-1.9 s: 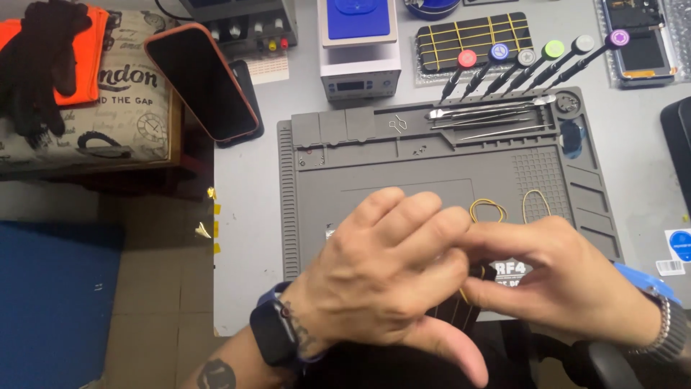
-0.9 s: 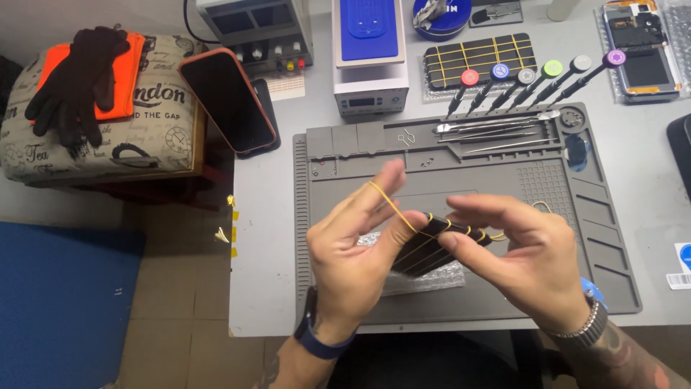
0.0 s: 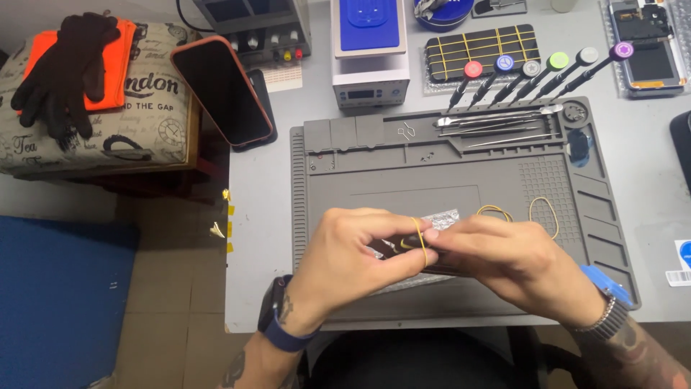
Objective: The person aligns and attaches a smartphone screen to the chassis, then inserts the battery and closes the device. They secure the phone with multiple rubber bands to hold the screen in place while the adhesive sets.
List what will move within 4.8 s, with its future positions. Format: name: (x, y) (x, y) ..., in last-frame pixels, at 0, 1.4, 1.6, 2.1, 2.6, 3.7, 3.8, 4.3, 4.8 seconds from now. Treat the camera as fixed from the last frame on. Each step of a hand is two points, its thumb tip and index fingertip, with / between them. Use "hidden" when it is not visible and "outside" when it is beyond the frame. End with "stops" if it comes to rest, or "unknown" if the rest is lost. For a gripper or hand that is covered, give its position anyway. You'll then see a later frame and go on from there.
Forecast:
black smartphone wrapped in rubber bands: (416, 249) (385, 235) (404, 246) (436, 275) (444, 293) (437, 237) (421, 241) (442, 237) (388, 250)
yellow rubber band: (421, 240) (374, 187) (399, 197) (450, 231) (457, 268) (451, 221) (443, 230) (407, 270) (374, 306)
tan rubber band: (492, 217) (528, 212) (538, 210) (469, 212) (453, 267) (406, 214) (435, 240) (401, 265) (378, 282)
left hand: (430, 253)/(433, 233) (369, 229)/(373, 224) (389, 239)/(393, 233) (427, 264)/(431, 253) (469, 328)/(431, 232) (432, 234)/(410, 167) (449, 259)/(438, 192) (422, 250)/(426, 228) (369, 276)/(362, 246)
right hand: (457, 260)/(430, 235) (539, 206)/(539, 205) (549, 202)/(541, 194) (462, 255)/(452, 187) (461, 283)/(450, 217) (468, 250)/(479, 217) (462, 253)/(457, 229) (473, 240)/(471, 193) (500, 224)/(505, 218)

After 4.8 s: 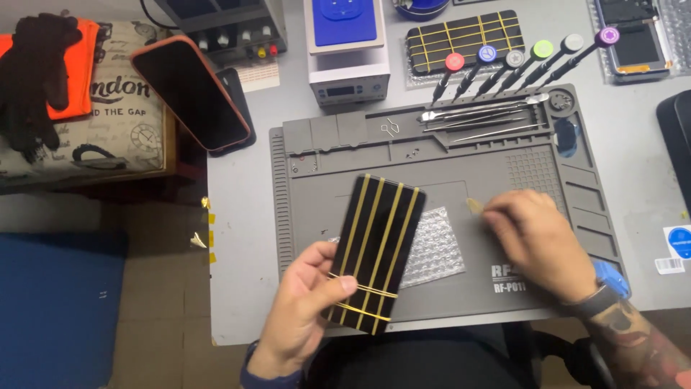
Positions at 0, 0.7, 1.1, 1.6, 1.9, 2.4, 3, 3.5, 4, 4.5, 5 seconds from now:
black smartphone wrapped in rubber bands: (375, 253) (426, 270) (436, 317) (422, 280) (418, 258) (442, 240) (412, 253) (442, 224) (398, 234) (402, 246) (407, 256)
yellow rubber band: (362, 312) (406, 322) (405, 364) hidden hidden hidden hidden (460, 274) (412, 285) (409, 301) (408, 311)
tan rubber band: (365, 287) (408, 304) hidden hidden hidden hidden hidden (457, 258) (408, 263) (406, 279) (408, 288)
yellow rubber band: (476, 206) (470, 218) (451, 299) (387, 267) (362, 223) (398, 208) (420, 246) (436, 191) (388, 184) (399, 197) (407, 204)
pale tan rubber band: (532, 211) (532, 211) (532, 211) (532, 211) (532, 211) (532, 211) (532, 211) (532, 206) (531, 204) (501, 217) (526, 202)
left hand: (356, 281)/(348, 250) (399, 297)/(389, 272) outside/(432, 276) (249, 232)/(313, 285) (354, 249)/(335, 182) (425, 236)/(417, 184) (429, 260)/(433, 236) (426, 240)/(427, 208) (384, 225)/(387, 220) (390, 236)/(393, 240) (396, 243)/(406, 236)
right hand: (489, 219)/(494, 212) (461, 240)/(450, 198) (447, 291)/(427, 256) (472, 270)/(470, 239) (459, 253)/(462, 224) (456, 239)/(475, 182) (459, 259)/(434, 243) (475, 214)/(479, 169) (531, 222)/(534, 218) (506, 233)/(515, 219) (549, 201)/(546, 191)

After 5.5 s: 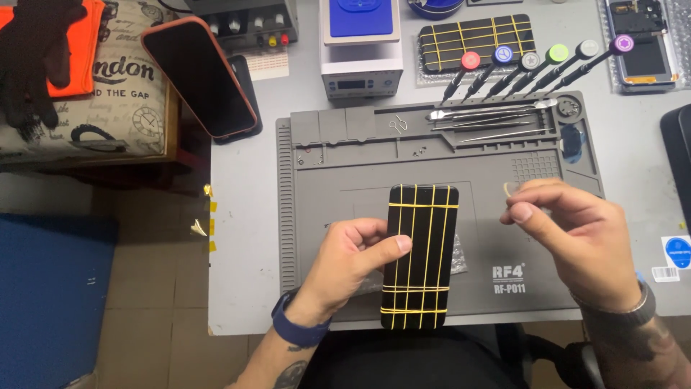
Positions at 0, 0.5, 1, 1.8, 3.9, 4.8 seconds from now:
black smartphone wrapped in rubber bands: (419, 257) (421, 257) (428, 282) (439, 213) (335, 203) (403, 291)
yellow rubber band: (413, 311) (410, 312) (429, 334) hidden (325, 254) (421, 333)
tan rubber band: (416, 289) (415, 289) (429, 319) hidden (330, 231) (406, 314)
yellow rubber band: (423, 206) (430, 207) (433, 252) (452, 195) (348, 156) (388, 262)
pale tan rubber band: (510, 191) (458, 203) (429, 255) (416, 173) (332, 169) (413, 181)
left hand: (410, 243)/(417, 237) (415, 240)/(422, 238) (436, 309)/(401, 220) (433, 204)/(411, 127) (317, 216)/(326, 206) (400, 312)/(396, 220)
right hand: (519, 209)/(510, 202) (456, 243)/(442, 179) (430, 277)/(411, 194) (439, 212)/(457, 147) unknown

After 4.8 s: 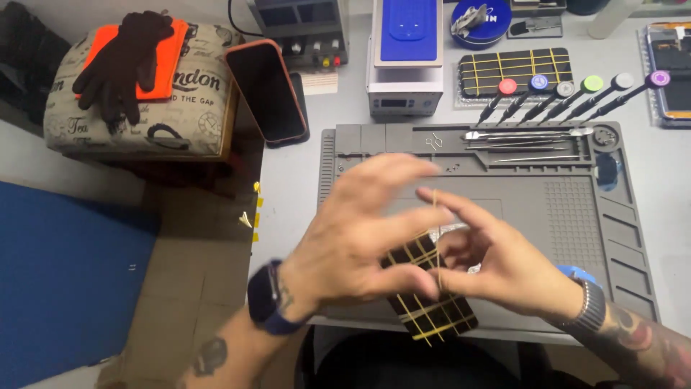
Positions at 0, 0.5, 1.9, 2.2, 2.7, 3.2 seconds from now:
black smartphone wrapped in rubber bands: (428, 287) (493, 217) (439, 257) (439, 246) (427, 175) (421, 260)
yellow rubber band: (443, 327) (474, 275) hidden hidden hidden hidden
tan rubber band: (430, 309) (479, 251) hidden hidden hidden hidden
yellow rubber band: (416, 259) (502, 171) hidden hidden hidden hidden
pale tan rubber band: (445, 193) (495, 198) hidden hidden hidden hidden
pale tan rubber band: (436, 238) (402, 220) (435, 257) (428, 247) hidden hidden
left hand: (428, 287)/(429, 215) (337, 179)/(348, 230) (421, 256)/(426, 241) (416, 245)/(418, 229) (434, 231)/(411, 213) (288, 265)/(287, 240)
right hand: (433, 282)/(423, 194) (510, 227)/(526, 176) (467, 259)/(445, 239) (474, 243)/(459, 181) (413, 219)/(440, 175) (440, 290)/(421, 247)

